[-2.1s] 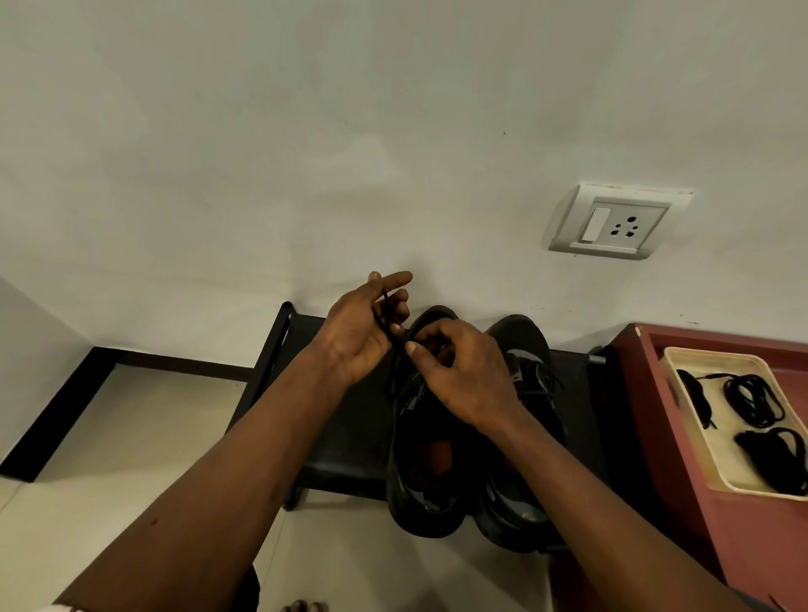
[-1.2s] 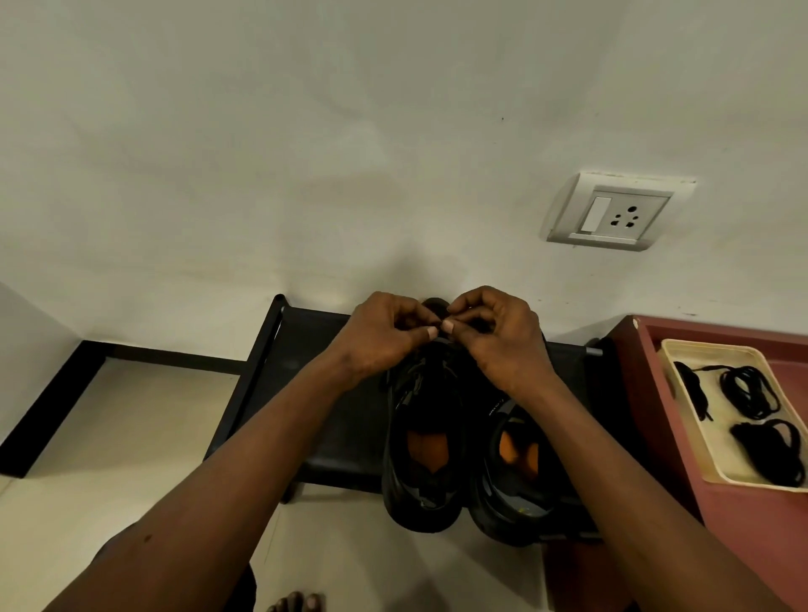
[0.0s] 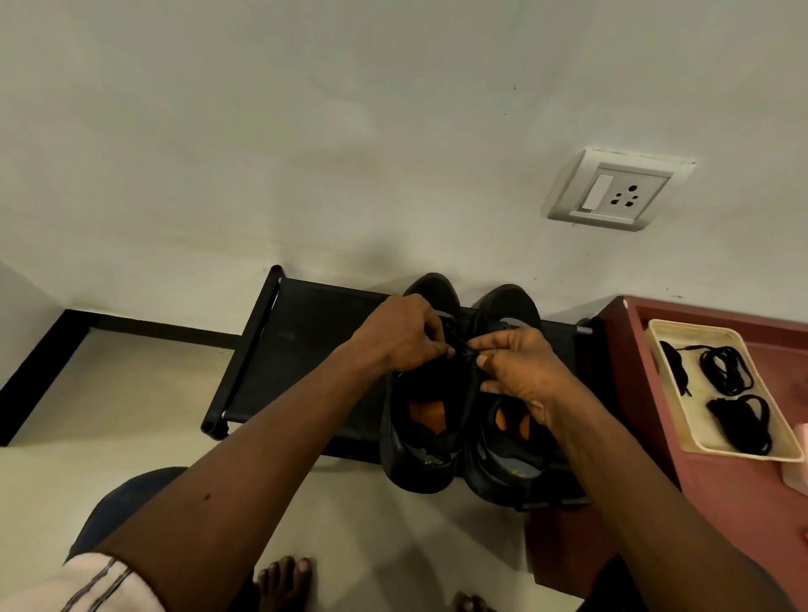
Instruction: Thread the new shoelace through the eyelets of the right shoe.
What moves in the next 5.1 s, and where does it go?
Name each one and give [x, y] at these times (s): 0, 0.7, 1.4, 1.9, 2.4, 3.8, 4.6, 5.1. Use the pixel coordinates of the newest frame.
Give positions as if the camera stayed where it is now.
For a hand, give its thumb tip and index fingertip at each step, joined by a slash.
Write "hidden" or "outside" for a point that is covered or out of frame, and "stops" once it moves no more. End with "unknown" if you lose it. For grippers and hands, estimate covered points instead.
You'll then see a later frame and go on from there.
black shoelace: [460, 351] [455, 345] [457, 341] [565, 298] [455, 344] [464, 346] [457, 349] [452, 338]
left hand: [449, 346]/[445, 349] [447, 339]/[447, 342] [444, 340]/[445, 333] [440, 346]/[441, 333] [437, 371]/[409, 318] [427, 377]/[406, 327] [432, 383]/[417, 320] [435, 371]/[418, 303]
right hand: [484, 366]/[466, 349] [466, 358]/[457, 341] [473, 339]/[465, 345] [628, 294]/[624, 291] [476, 344]/[466, 334] [479, 343]/[475, 338] [470, 352]/[470, 356] [468, 333]/[469, 335]

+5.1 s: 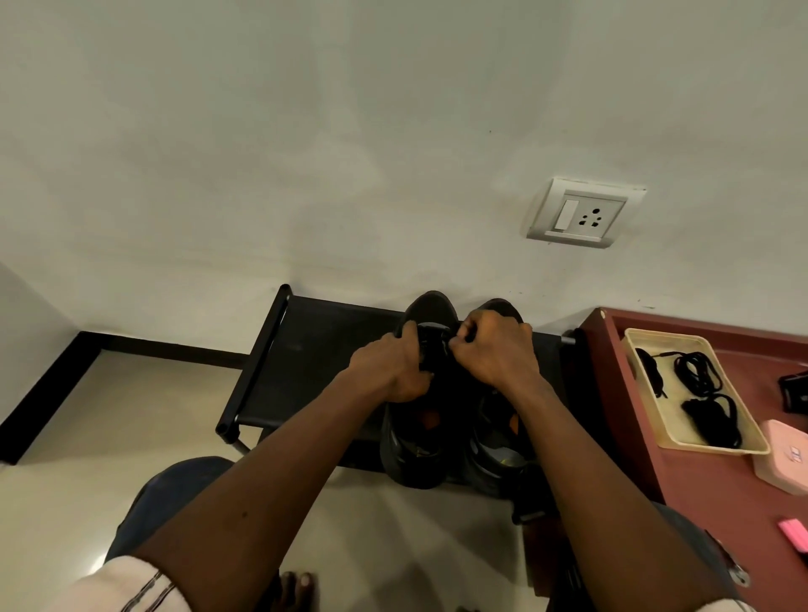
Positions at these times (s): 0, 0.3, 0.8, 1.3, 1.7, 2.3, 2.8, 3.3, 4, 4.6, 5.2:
black shoelace: [444, 343] [461, 325] [462, 301] [456, 292] [435, 324] [446, 320] [434, 341] [418, 351] [416, 352] [417, 346] [415, 340]
left hand: [430, 374]/[414, 314] [439, 349]/[416, 294] [464, 331]/[464, 307] [382, 286]/[393, 281] [409, 311]/[418, 303] [409, 317]/[422, 313] [430, 348]/[408, 351] [402, 352]/[403, 360] [402, 354]/[407, 359] [410, 341]/[408, 354] [396, 330]/[399, 337]
right hand: [458, 338]/[459, 340] [473, 310]/[469, 308] [495, 275]/[475, 262] [521, 292]/[524, 285] [455, 319]/[456, 293] [471, 321]/[463, 309] [441, 332]/[440, 335] [426, 348]/[423, 350] [425, 350]/[417, 352] [421, 346]/[416, 348] [424, 349]/[426, 346]

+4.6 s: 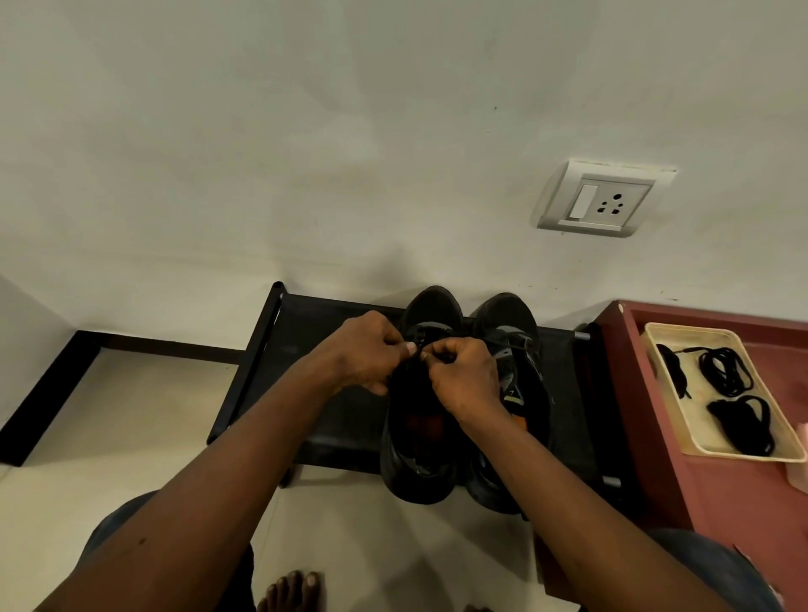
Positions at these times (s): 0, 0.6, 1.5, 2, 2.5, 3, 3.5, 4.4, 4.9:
black shoelace: [418, 351] [416, 344] [420, 345] [401, 329] [380, 312] [420, 348] [370, 286] [406, 340] [390, 306]
left hand: [410, 346]/[409, 359] [395, 334]/[398, 341] [415, 342]/[409, 349] [377, 304]/[377, 315] [351, 255]/[357, 262] [414, 347]/[406, 356] [343, 252]/[346, 267] [394, 337]/[385, 345] [379, 270]/[413, 268]
right hand: [423, 350]/[417, 352] [426, 354]/[428, 350] [427, 353]/[429, 348] [427, 350]/[428, 345] [429, 349]/[431, 347] [429, 350]/[432, 345] [428, 350]/[430, 347] [429, 351]/[439, 326] [428, 332]/[431, 320]

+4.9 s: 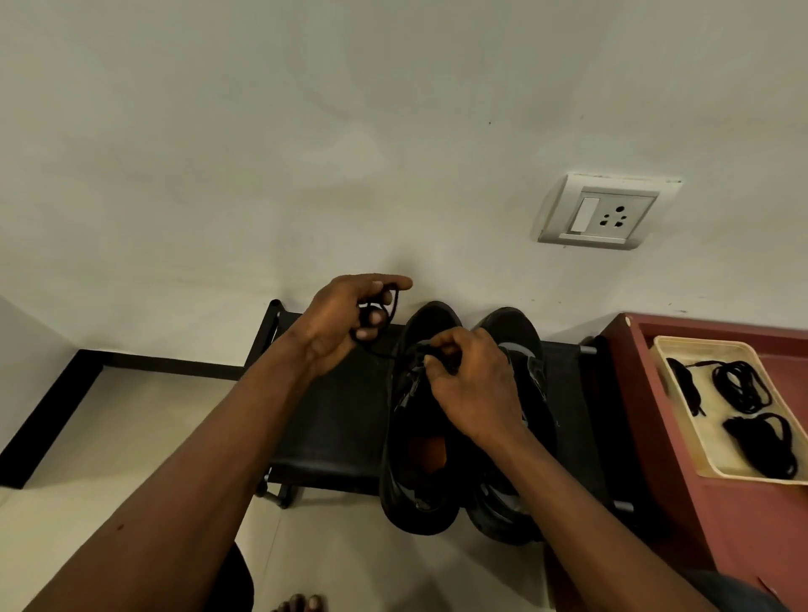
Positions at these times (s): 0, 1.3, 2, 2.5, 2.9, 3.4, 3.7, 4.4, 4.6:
black shoelace: [386, 326] [444, 347] [456, 378] [454, 381] [462, 374] [531, 319] [481, 352] [479, 366] [510, 333]
left hand: [375, 289]/[409, 286] [435, 350]/[434, 352] [446, 380]/[437, 385] [448, 381]/[434, 384] [445, 382]/[437, 367] [439, 379]/[428, 358] [436, 400]/[412, 347] [426, 392]/[404, 341] [423, 393]/[404, 341]
right hand: [426, 353]/[430, 339] [449, 350]/[454, 348] [467, 383]/[458, 380] [470, 384]/[457, 386] [486, 366]/[475, 374] [598, 284]/[589, 282] [501, 339]/[491, 344] [499, 347]/[493, 357] [548, 313]/[539, 317]

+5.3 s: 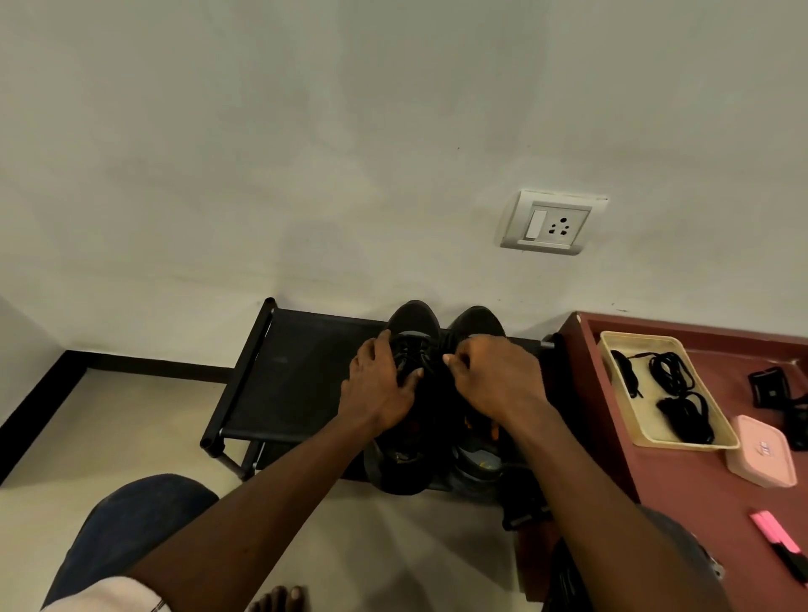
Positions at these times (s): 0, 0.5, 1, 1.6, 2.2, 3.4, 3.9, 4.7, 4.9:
black shoelace: [436, 355] [430, 352] [429, 354] [438, 335] [434, 363] [414, 346] [418, 342] [395, 358] [400, 359]
left hand: [420, 372]/[386, 329] [419, 385]/[398, 330] [415, 379]/[390, 322] [446, 362]/[433, 320] [367, 360]/[380, 353] [415, 344]/[415, 320] [413, 338]/[395, 325] [381, 364]/[391, 359] [389, 365]/[394, 360]
right hand: [445, 350]/[458, 365] [444, 360]/[431, 348] [444, 354]/[451, 372] [437, 317]/[427, 312] [492, 328]/[491, 329] [418, 346]/[417, 327] [421, 340]/[418, 337] [406, 366]/[405, 375] [407, 365]/[409, 377]

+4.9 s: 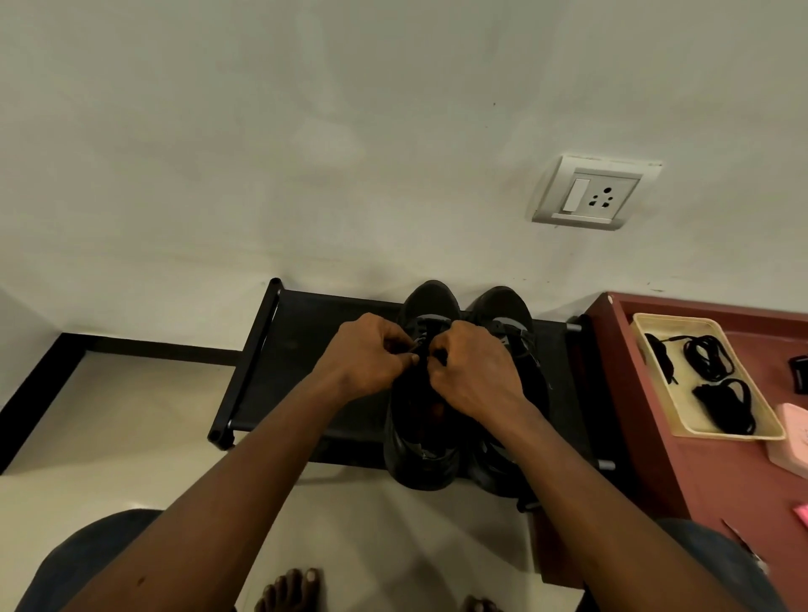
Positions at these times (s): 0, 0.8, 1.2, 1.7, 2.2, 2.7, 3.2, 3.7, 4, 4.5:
black shoelace: [422, 347] [421, 347] [411, 334] [362, 301] [427, 344] [382, 295] [407, 324] [399, 325] [386, 320] [399, 313]
left hand: [411, 354]/[416, 347] [411, 341]/[413, 340] [387, 320]/[391, 325] [324, 274]/[333, 268] [415, 346]/[418, 345] [356, 263]/[365, 279] [392, 294]/[392, 297] [386, 307]/[388, 313] [362, 297]/[376, 305] [372, 267]/[416, 279]
right hand: [430, 353]/[432, 367] [431, 348]/[428, 352] [434, 346]/[435, 342] [431, 350]/[432, 340] [437, 344]/[438, 336] [443, 342]/[440, 336] [439, 343]/[439, 336] [438, 347]/[443, 327] [436, 347]/[442, 329] [412, 336]/[415, 322]

